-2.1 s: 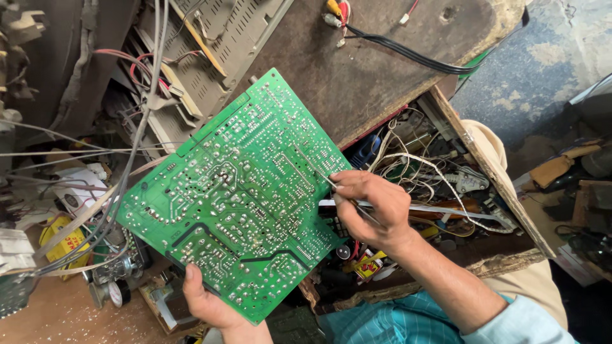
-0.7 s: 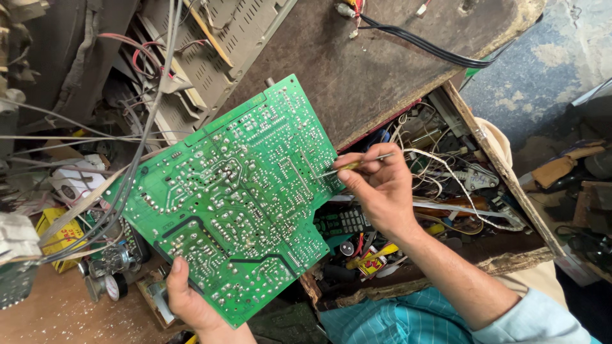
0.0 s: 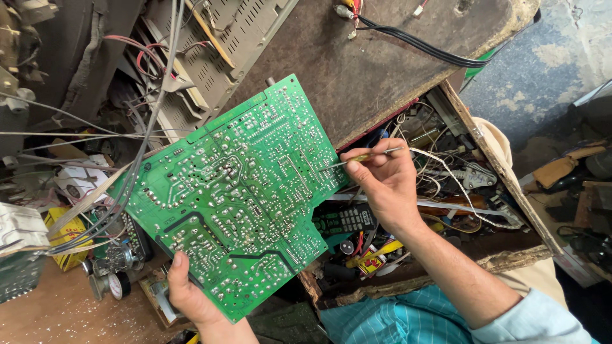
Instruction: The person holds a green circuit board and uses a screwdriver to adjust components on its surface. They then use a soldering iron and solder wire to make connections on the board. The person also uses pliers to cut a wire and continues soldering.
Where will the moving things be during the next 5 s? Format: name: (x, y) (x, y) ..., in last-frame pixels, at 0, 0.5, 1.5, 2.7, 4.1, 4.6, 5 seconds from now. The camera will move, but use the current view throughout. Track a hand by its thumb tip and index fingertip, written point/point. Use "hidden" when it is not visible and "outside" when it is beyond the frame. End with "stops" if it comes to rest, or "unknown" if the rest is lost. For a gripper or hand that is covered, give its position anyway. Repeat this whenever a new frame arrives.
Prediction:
green and tan circuit board: (232, 197) (234, 198) (265, 214) (279, 127) (264, 96) (264, 96) (267, 86)
red wires with small connector: (151, 60) (151, 60) (151, 60) (201, 74) (221, 55) (226, 54) (203, 52)
black AV cable with coloured plugs: (406, 38) (406, 38) (406, 38) (406, 38) (426, 74) (362, 108) (314, 141)
left hand: (179, 256)/(194, 223) (181, 256)/(196, 224) (217, 261)/(223, 216) (216, 127)/(204, 123) (205, 76)/(212, 82) (212, 74)/(220, 79) (176, 77)/(190, 84)
right hand: (352, 167)/(372, 152) (355, 173)/(374, 156) (332, 159)/(352, 144) (348, 75)/(368, 25) (376, 56)/(399, 56) (325, 96)/(335, 65) (332, 141)/(317, 127)

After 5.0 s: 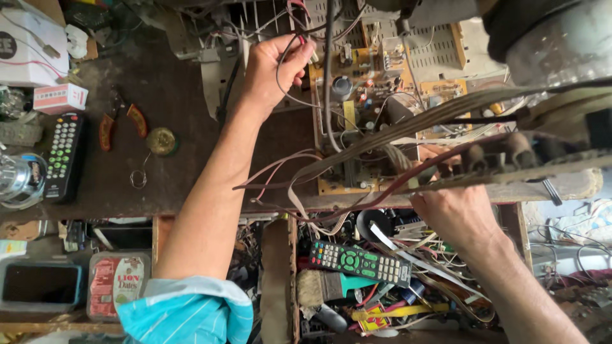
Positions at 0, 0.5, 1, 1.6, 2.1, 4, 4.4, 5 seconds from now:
red wires with small connector: (304, 42) (298, 37) (302, 56) (298, 56) (295, 58) hidden hidden hidden
dark power cord with plug: (228, 91) (228, 91) (228, 91) (228, 91) (228, 91) (228, 91) (249, 311) (168, 179)
left hand: (312, 45)/(310, 60) (304, 49)/(301, 53) (301, 59)/(303, 59) (302, 76)/(298, 70) (308, 70)/(298, 54) unknown
right hand: (413, 190)/(412, 172) (398, 170)/(395, 154) (390, 177)/(387, 157) (392, 177)/(391, 161) (398, 187)/(407, 163) outside outside (451, 330)/(452, 301)

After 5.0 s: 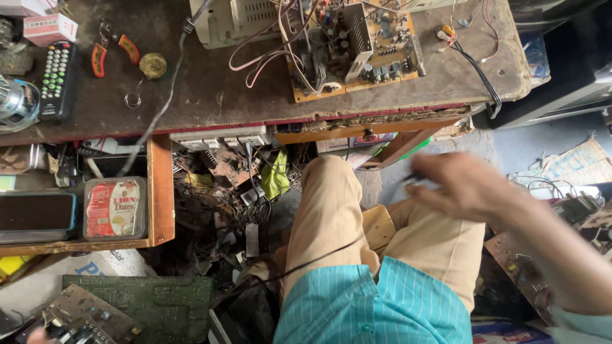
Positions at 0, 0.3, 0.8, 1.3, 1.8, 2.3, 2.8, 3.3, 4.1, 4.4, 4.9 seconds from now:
dark power cord with plug: (158, 119) (165, 158) (215, 128) (211, 123) (207, 121) (195, 120) stops
left hand: (37, 313)/(5, 292) (219, 234)/(230, 219) (220, 176)/(224, 171) (205, 165)/(209, 160) (202, 155)/(209, 158) (207, 169)/(207, 171) (103, 205)/(112, 212) (100, 205)/(103, 204) (102, 206)/(110, 210) (102, 206)/(108, 211) (103, 211)/(112, 213)
right hand: (412, 191)/(414, 175) (232, 248)/(208, 221) (323, 214)/(318, 195) (344, 220)/(339, 204) (348, 222)/(344, 208) (360, 217)/(357, 203) (366, 238)/(357, 204) (352, 235)/(346, 208) (354, 241)/(344, 207) (354, 238)/(344, 209) (354, 244)/(344, 211)

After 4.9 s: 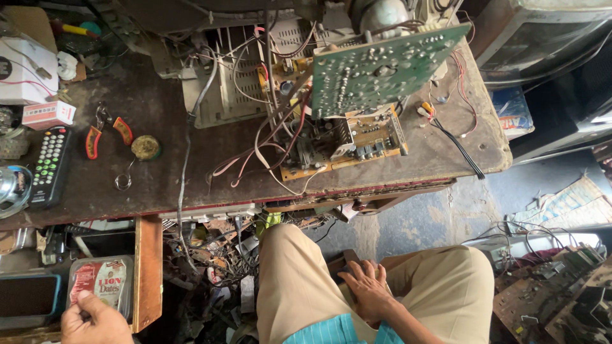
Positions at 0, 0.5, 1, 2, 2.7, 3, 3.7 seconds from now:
right hand: (352, 310)/(340, 273) (354, 307)/(339, 274) (374, 240)/(372, 228) (424, 79)/(418, 65) (372, 84)/(373, 70) (373, 85)/(373, 66) (387, 81)/(383, 80)

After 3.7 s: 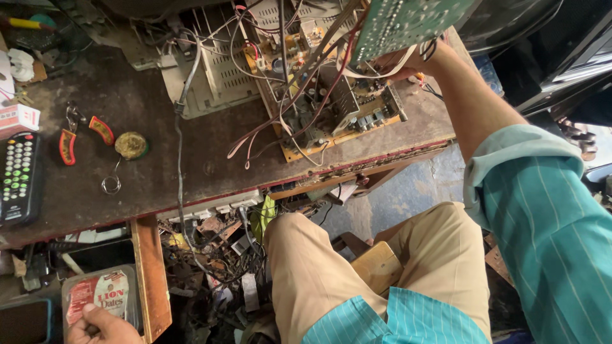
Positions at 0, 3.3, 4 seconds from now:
black AV cable with coloured plugs: (428, 88) (469, 70) (457, 167)
left hand: (87, 306)/(94, 309) (253, 238)/(248, 245) (413, 140)/(418, 141)
right hand: (377, 52)/(372, 51) (444, 113)/(459, 94) (463, 204)/(448, 194)

